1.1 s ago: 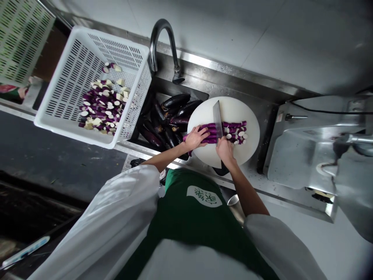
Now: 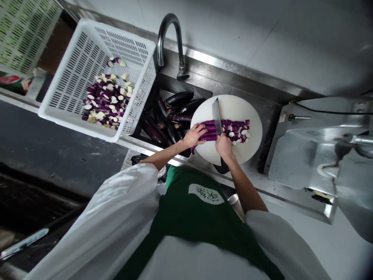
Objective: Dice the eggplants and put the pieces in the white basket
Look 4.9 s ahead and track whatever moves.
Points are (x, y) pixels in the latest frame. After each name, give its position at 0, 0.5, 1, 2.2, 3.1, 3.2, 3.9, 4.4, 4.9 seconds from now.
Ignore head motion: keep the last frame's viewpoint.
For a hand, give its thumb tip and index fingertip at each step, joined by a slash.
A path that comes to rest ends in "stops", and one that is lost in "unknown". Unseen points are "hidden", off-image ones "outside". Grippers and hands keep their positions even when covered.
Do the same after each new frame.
steel cleaver: (217, 117) (216, 123) (215, 120) (216, 124) (221, 125) (221, 126) (227, 128) (217, 124) (218, 121)
left hand: (206, 141)/(208, 132) (206, 140)/(208, 132) (206, 140)/(208, 132) (202, 131)/(203, 127) (214, 141)/(214, 127) (215, 136)/(215, 126) (212, 131)/(212, 125) (212, 130)/(213, 126) (205, 127)/(207, 126)
right hand: (219, 137)/(220, 137) (220, 143)/(221, 144) (218, 139)/(219, 141) (219, 140)/(220, 141) (223, 144)/(224, 145) (223, 146)/(224, 147) (227, 148)/(227, 150) (219, 143)/(219, 144) (220, 141)/(221, 142)

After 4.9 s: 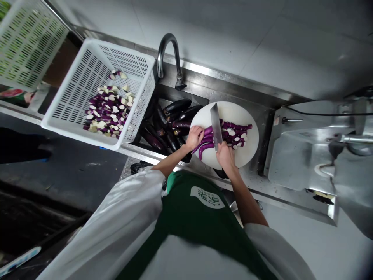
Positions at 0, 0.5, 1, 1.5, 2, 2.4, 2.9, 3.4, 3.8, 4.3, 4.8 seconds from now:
steel cleaver: (216, 125) (212, 126) (211, 124) (210, 129) (207, 126) (207, 125) (215, 130) (212, 132) (209, 127) (208, 135) (208, 129)
left hand: (204, 131)/(206, 131) (206, 131)/(207, 133) (209, 142)/(207, 133) (203, 133)/(204, 134) (207, 139)/(206, 135) (206, 145)/(204, 140) (209, 146)/(210, 140) (207, 149)/(209, 141) (207, 147)/(209, 142) (205, 148)/(207, 143) (201, 142)/(201, 139)
right hand: (219, 145)/(220, 146) (215, 144)/(215, 145) (214, 142)/(214, 142) (215, 149)/(216, 150) (211, 145)/(212, 145) (211, 144)/(212, 144) (219, 146)/(220, 147) (218, 151)/(219, 152) (214, 145)/(215, 146) (214, 153)/(215, 153) (213, 148)/(214, 149)

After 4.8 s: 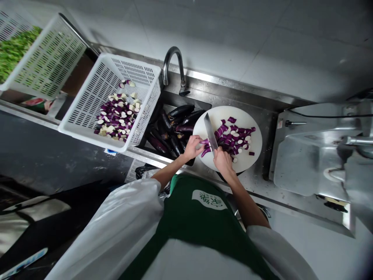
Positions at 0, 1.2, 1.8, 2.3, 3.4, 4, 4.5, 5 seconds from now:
steel cleaver: (210, 132) (199, 138) (204, 137) (202, 136) (257, 158) (253, 157) stops
bunch of long eggplant strips: (205, 147) (202, 152) (201, 154) (201, 154) hidden hidden hidden hidden
left hand: (203, 146)/(204, 142) (199, 148)/(200, 147) (204, 155)/(204, 153) (204, 155)/(204, 154) (213, 149)/(215, 144) (215, 153)/(218, 146) (217, 152)/(218, 147) (219, 153)/(220, 149)
right hand: (215, 151)/(216, 152) (208, 155)/(210, 155) (210, 155)/(213, 156) (208, 151)/(210, 153) (250, 174)/(249, 180) (245, 173)/(245, 180) stops

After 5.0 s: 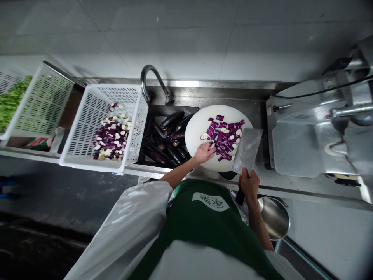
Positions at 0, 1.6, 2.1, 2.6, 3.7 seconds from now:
steel cleaver: (247, 152) hidden hidden (259, 159) (258, 158)
left hand: (214, 153)/(215, 148) (118, 141)/(114, 138) (118, 141)/(114, 139) (208, 137)/(206, 137) (207, 142)/(206, 130)

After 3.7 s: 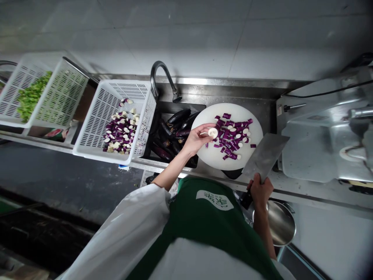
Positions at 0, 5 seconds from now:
left hand: (214, 138)/(213, 126) (114, 139)/(114, 136)

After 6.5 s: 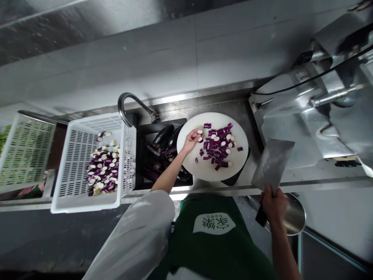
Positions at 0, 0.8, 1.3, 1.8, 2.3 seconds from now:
steel cleaver: (273, 166) (254, 168) (239, 163) (227, 173) (221, 175)
left hand: (202, 134)/(201, 131) (212, 141)/(215, 137) (220, 172)/(215, 151) (231, 167)/(228, 153) (224, 166)/(220, 152)
right hand: (266, 186)/(267, 194) (253, 182)/(257, 190) (235, 177)/(239, 183) (220, 176)/(224, 180) (213, 179)/(217, 182)

